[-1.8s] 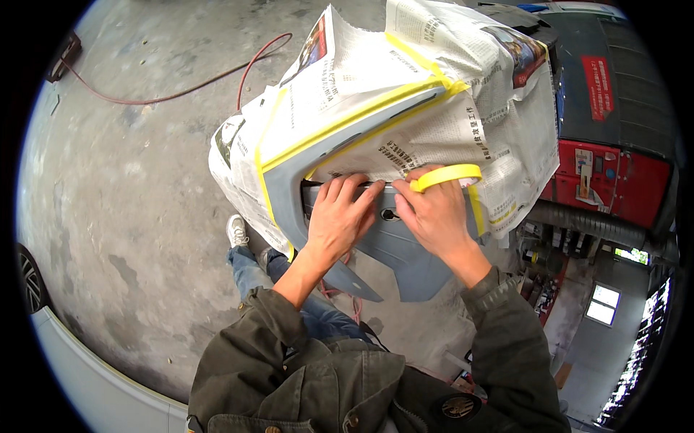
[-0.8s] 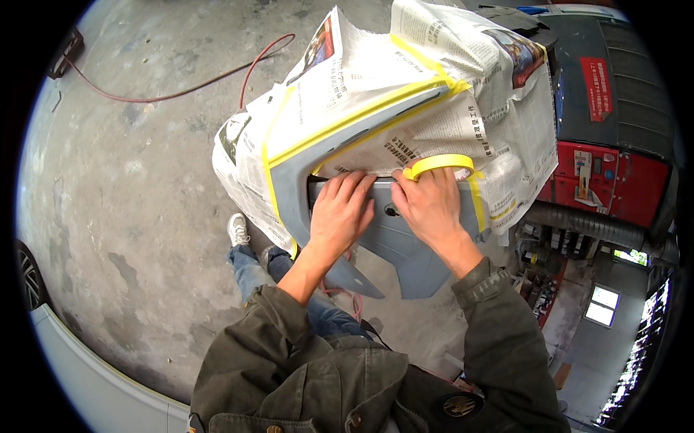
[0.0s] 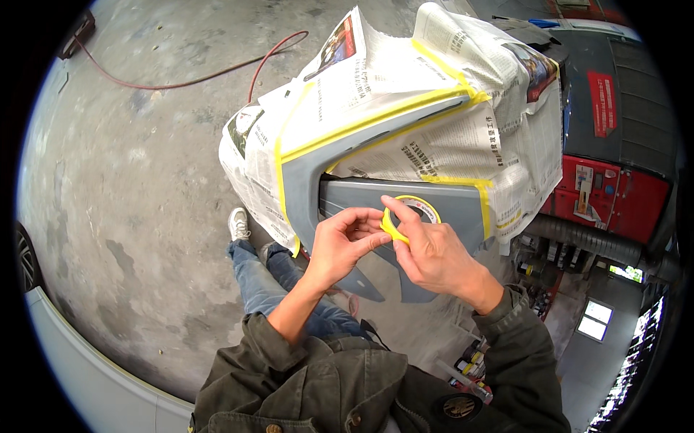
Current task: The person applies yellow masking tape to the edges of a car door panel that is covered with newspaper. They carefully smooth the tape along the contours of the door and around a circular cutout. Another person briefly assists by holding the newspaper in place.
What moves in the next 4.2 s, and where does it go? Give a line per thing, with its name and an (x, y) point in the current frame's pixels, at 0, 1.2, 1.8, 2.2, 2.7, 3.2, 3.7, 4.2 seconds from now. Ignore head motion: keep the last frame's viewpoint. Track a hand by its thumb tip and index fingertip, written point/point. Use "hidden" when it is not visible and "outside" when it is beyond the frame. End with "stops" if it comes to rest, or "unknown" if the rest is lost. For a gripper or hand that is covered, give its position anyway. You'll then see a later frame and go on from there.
yellow masking tape roll: (411, 218) hidden (500, 181) (499, 182) hidden hidden hidden hidden
left hand: (384, 235)/(381, 218) (338, 177)/(330, 180) (330, 177)/(321, 185) (326, 176)/(319, 184) (357, 186)/(359, 182) (350, 178)/(351, 175) (347, 175)/(346, 173) (364, 172)/(358, 170)
right hand: (401, 243)/(389, 195) (442, 182)/(455, 184) (449, 178)/(448, 179) (446, 174)/(449, 176) (449, 176)/(448, 178) stops

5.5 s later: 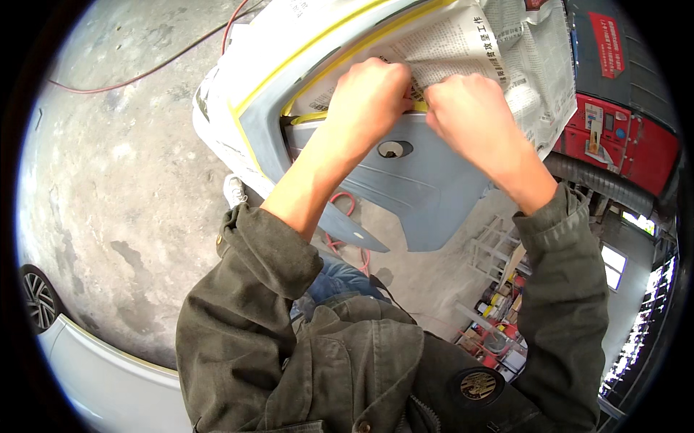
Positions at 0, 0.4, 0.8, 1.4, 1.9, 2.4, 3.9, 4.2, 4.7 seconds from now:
yellow masking tape roll: hidden (497, 97) (528, 165) (507, 198) (470, 213) (445, 221) (362, 295) (346, 301) (299, 283)
left hand: (402, 99)/(398, 97) (405, 101)/(398, 96) (424, 101)/(419, 96) (389, 114)/(395, 108) (346, 147)/(365, 115) (312, 163)/(325, 128) (267, 105)/(251, 125) (283, 203)/(269, 207) (287, 286)/(276, 271)
right hand: (439, 107)/(441, 107) (484, 115)/(486, 112) (530, 180)/(534, 170) (511, 209)/(513, 201) (477, 219)/(480, 212) (450, 235)/(453, 227) (361, 309)/(361, 292) (349, 309)/(348, 293) (309, 300)/(318, 269)

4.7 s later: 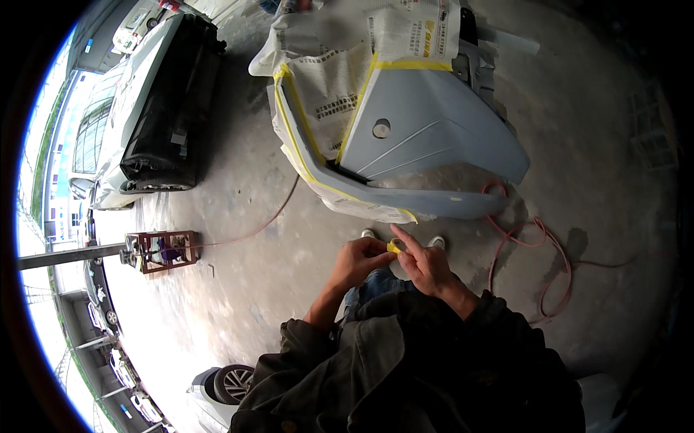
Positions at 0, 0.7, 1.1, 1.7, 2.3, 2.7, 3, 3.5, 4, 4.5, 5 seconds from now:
yellow masking tape roll: (395, 249) (393, 232) (411, 212) (387, 237) (398, 230) (397, 221) (395, 216) (369, 215) (354, 219) (334, 195) (330, 179)
short piece of yellow tape: hidden (348, 230) (333, 189) (351, 204) (371, 183) (353, 155) (342, 161) (335, 164) (346, 190) (335, 177) (331, 167)
left hand: (390, 255)/(386, 251) (339, 227)/(337, 223) (331, 197)/(333, 189) (356, 223)/(350, 215) (377, 206)/(370, 191) (373, 200)/(358, 193) (375, 194)/(367, 186) (351, 186)/(349, 193) (341, 195)/(339, 197) (326, 177)/(322, 179) (323, 166)/(321, 166)
right hand: (401, 256)/(393, 230) (362, 238)/(364, 237) (408, 191)/(399, 195) (371, 123)/(358, 110) (371, 186)/(374, 179) (352, 155)/(357, 151) (345, 160)/(346, 156) (341, 160)/(340, 158) (353, 190)/(352, 192) (340, 183)/(343, 187) (334, 176)/(337, 179)

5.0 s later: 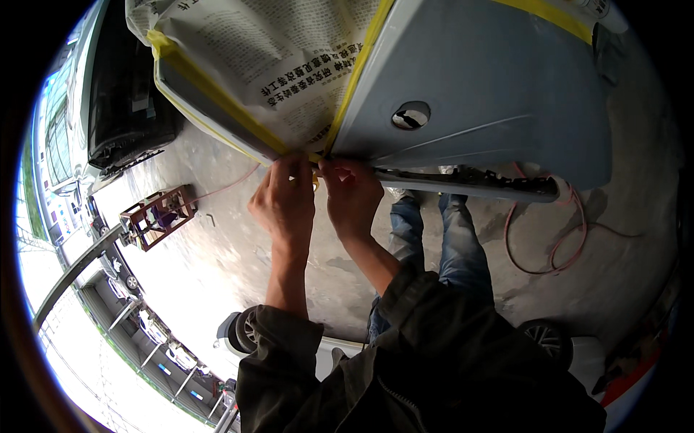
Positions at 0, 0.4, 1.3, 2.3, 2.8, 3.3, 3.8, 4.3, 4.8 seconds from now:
left hand: (302, 157)/(299, 160) (303, 160)/(297, 162) (297, 162)/(288, 177) (301, 170)/(296, 170) (300, 161)/(292, 161) (329, 194)/(338, 177) (333, 191)/(342, 175) (322, 198)/(344, 179) (333, 198)/(348, 179)
right hand: (322, 165)/(328, 166) (322, 163)/(325, 165) (350, 186)/(347, 171) (367, 188)/(372, 187) (355, 172)/(371, 182) (356, 168)/(371, 177) (367, 177)/(375, 185) (390, 166)/(403, 175) (385, 175)/(397, 183)

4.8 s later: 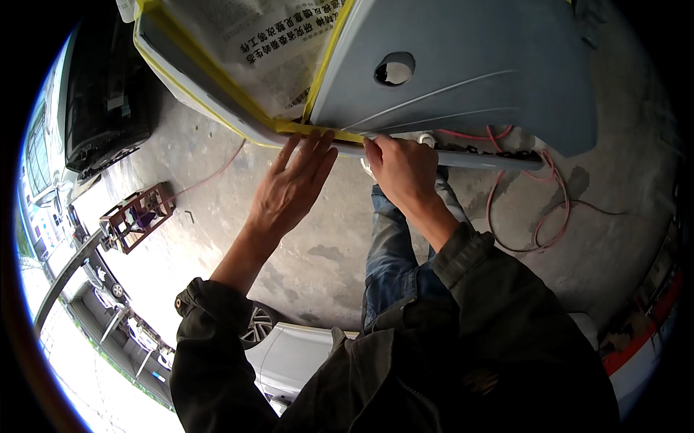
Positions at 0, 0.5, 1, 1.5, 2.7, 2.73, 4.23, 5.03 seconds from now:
yellow masking tape roll: hidden hidden hidden hidden (394, 189) (393, 191) (376, 193) (414, 172)
left hand: (313, 170)/(329, 149) (319, 163)/(328, 141) (323, 165)/(333, 140) (329, 170)/(342, 148) (349, 171)/(361, 147) (348, 170)/(360, 147) (369, 192)/(352, 176) (383, 130)/(337, 115)
right hand: (367, 144)/(379, 152) (361, 143)/(374, 150) (357, 144)/(374, 152) (357, 142)/(374, 151) (396, 157)/(387, 165) (394, 159)/(386, 167) (384, 199)/(372, 163) (422, 175)/(412, 151)

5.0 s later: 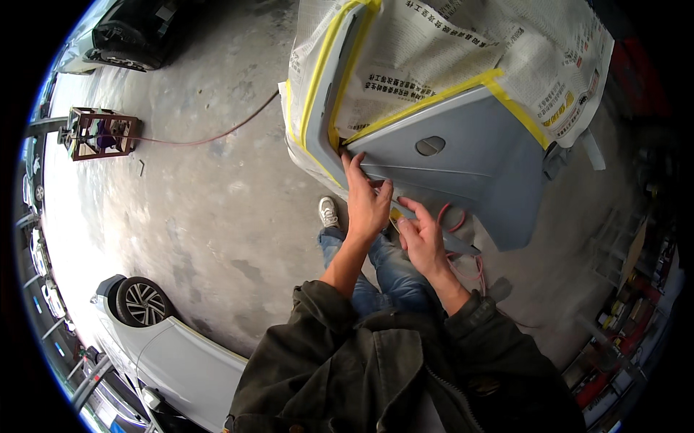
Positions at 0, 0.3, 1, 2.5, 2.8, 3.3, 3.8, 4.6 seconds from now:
yellow masking tape roll: (396, 216) (402, 216) (393, 223) (386, 199) (392, 197) (388, 189) hidden hidden
short piece of yellow tape: hidden hidden (385, 218) (358, 158) (351, 140) (347, 140) (346, 142) (347, 134)
left hand: (386, 179)/(359, 153) (389, 205)/(383, 199) (373, 219)/(369, 216) (361, 166)/(357, 156) (365, 167)/(352, 155) (374, 172)/(364, 161) (372, 169)/(363, 159) (376, 168)/(365, 155)
right hand: (402, 221)/(399, 202) (411, 222)/(408, 191) (396, 215)/(391, 217) (360, 149)/(366, 144) (359, 140)/(365, 137) (356, 137)/(364, 136) stops

